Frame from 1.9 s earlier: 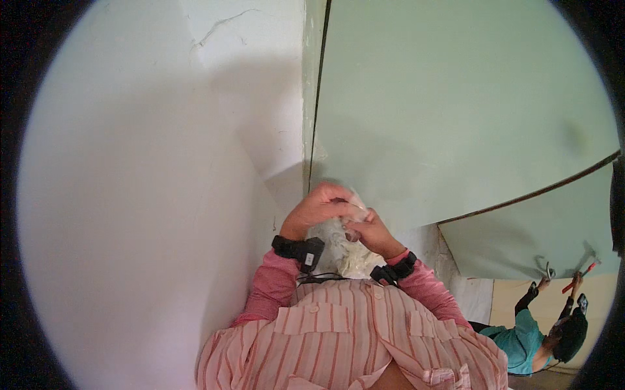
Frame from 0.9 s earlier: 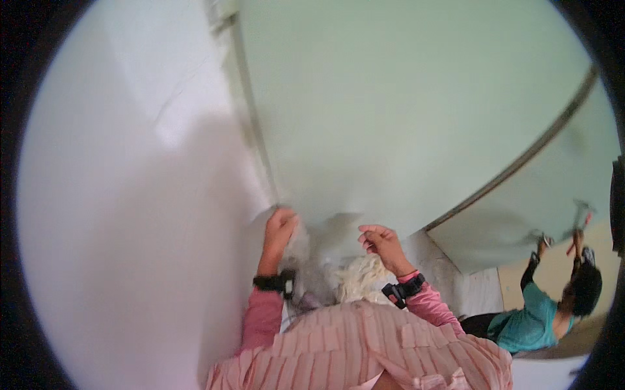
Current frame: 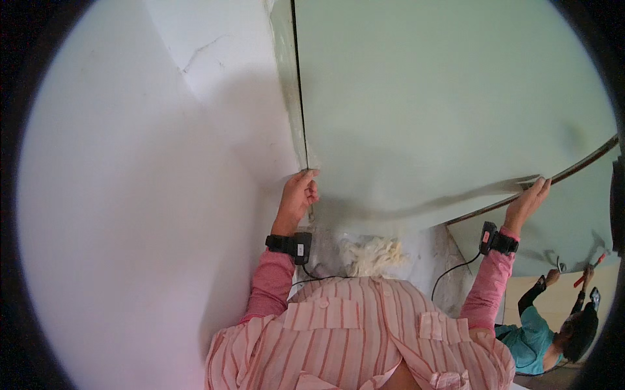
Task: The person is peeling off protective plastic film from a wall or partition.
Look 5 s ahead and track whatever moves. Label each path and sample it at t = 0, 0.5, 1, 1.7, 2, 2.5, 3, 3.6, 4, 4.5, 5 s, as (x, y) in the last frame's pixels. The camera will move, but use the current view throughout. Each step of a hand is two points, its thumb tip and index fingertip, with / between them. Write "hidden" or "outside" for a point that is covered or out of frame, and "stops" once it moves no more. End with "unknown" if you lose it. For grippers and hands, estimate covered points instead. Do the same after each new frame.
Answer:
left hand: (299, 171)/(306, 174) (325, 171)/(333, 174) (320, 171)/(320, 175) (314, 168)/(316, 172) (308, 177)/(312, 178) (305, 173)/(311, 172) (310, 160)/(307, 157) (313, 150)/(310, 147) (314, 150)/(310, 151) (319, 151)/(316, 153) (314, 145)/(312, 146)
right hand: (535, 186)/(541, 182) (541, 192)/(546, 192) (525, 195)/(535, 189) (317, 161)/(320, 176) (318, 161)/(324, 171) (310, 205)/(312, 202) (335, 215)/(334, 219) (338, 171)/(333, 171) (318, 139)/(319, 153) (318, 141)/(323, 146) (316, 127)/(325, 135)

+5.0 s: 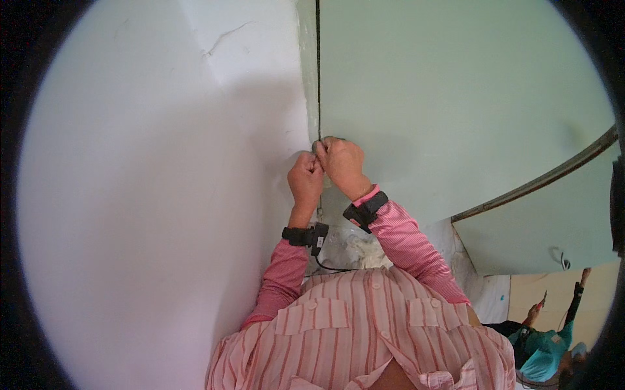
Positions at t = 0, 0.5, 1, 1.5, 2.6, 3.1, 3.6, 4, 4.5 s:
left hand: (317, 161)/(315, 162) (319, 165)/(317, 166) (318, 169)/(314, 173) (320, 172)/(318, 174) (311, 167)/(310, 160) (310, 154)/(306, 146) (311, 151)/(308, 147) (317, 159)/(316, 155) (323, 187)/(317, 183)
right hand: (318, 145)/(328, 151) (322, 161)/(331, 162) (318, 150)/(327, 155) (330, 175)/(337, 179) (381, 216)/(378, 219) (388, 232)/(382, 234) (390, 235)/(384, 237) (393, 239)/(386, 241) (384, 244)/(377, 246)

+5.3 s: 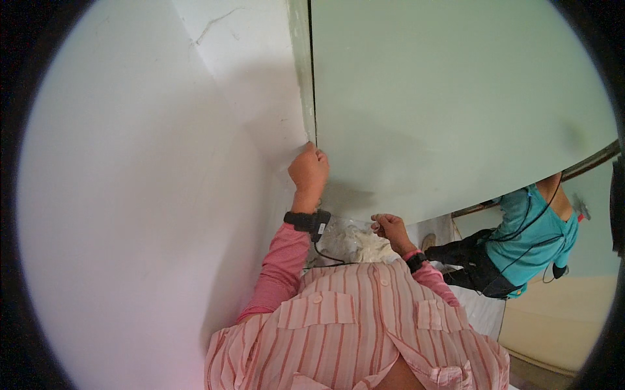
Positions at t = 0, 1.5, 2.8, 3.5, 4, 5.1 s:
small scrap of plastic film: hidden (319, 160) (321, 153) (313, 157) (342, 186) (352, 178)
left hand: (317, 153)/(314, 155) (321, 162)/(316, 163) (321, 151)/(316, 150) (317, 154)/(313, 154) (341, 173)/(337, 172) (350, 172)/(347, 172)
right hand: (378, 216)/(373, 219) (323, 161)/(318, 162) (314, 162)/(316, 162) (311, 164)/(313, 161) (341, 190)/(341, 188) (354, 179)/(353, 184)

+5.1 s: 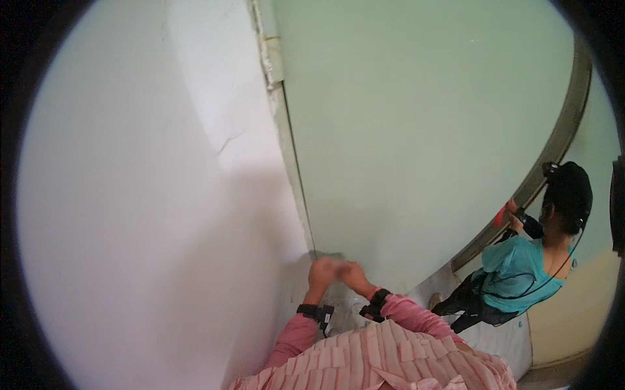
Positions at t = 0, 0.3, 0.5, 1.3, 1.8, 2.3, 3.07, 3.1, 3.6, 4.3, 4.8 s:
small scrap of plastic film: (337, 266) (340, 268) (346, 270) (449, 72) (445, 56) (449, 54) (444, 71) (443, 73) (361, 80) hidden hidden
left hand: (333, 261)/(331, 261) (337, 266)/(334, 265) (342, 267)/(340, 266) (350, 268)/(347, 271) (343, 274)/(340, 275) (351, 274)/(348, 275) (352, 269)/(349, 270) (352, 270)/(349, 270) (355, 268)/(353, 267) (351, 271)/(350, 272) (345, 274)/(343, 275)
right hand: (339, 267)/(339, 272) (340, 270)/(340, 273) (347, 269)/(347, 274) (453, 82)/(452, 72) (452, 68)/(447, 57) (451, 68)/(449, 54) (445, 74)/(440, 66) (443, 74)/(437, 67) (374, 86)/(367, 78) (284, 45)/(271, 42) (278, 52)/(270, 51)

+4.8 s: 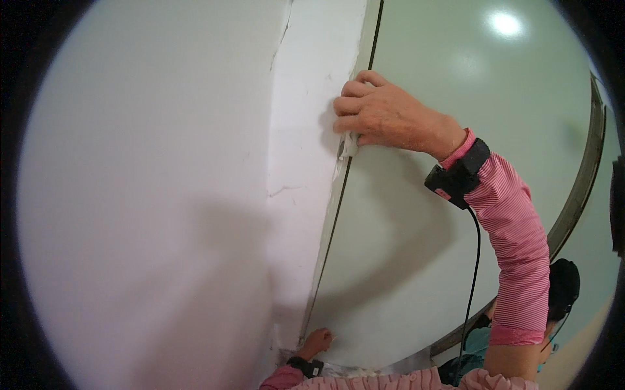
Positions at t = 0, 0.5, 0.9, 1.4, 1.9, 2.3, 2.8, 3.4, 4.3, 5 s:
small scrap of plastic film: hidden hidden hidden hidden hidden hidden (377, 346) (385, 356) outside outside
left hand: (332, 337)/(330, 337) (329, 338)/(327, 340) (330, 337)/(327, 338) (327, 335)/(328, 336) (328, 328)/(325, 330) (331, 326)/(329, 327) (382, 340)/(378, 342) (387, 356)/(383, 355) (412, 389)/outside outside
right hand: (360, 131)/(355, 127) (353, 138)/(355, 131) (347, 135)/(351, 128) (347, 151)/(345, 148) (362, 264)/(371, 257) (368, 312)/(368, 310) (375, 350)/(375, 352) (386, 358)/(383, 363) outside outside

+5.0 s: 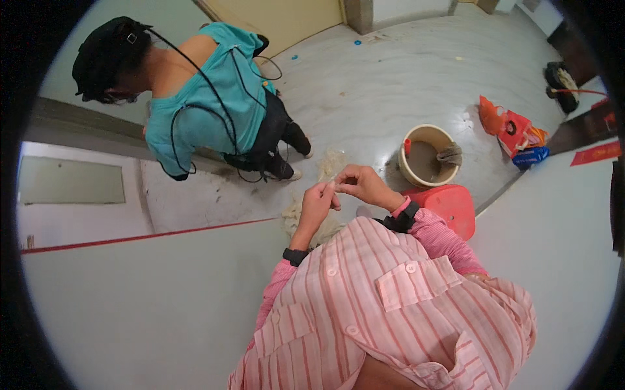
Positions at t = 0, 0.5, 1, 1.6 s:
small scrap of plastic film: (332, 184) (355, 178) (355, 163) (363, 142)
left hand: (332, 184)/(338, 193) (336, 182)/(344, 189) (328, 172)/(335, 177) (330, 153)/(331, 148)
right hand: (339, 188)/(340, 183) (360, 174)/(355, 172) (358, 165)/(356, 160) (367, 146)/(369, 145)

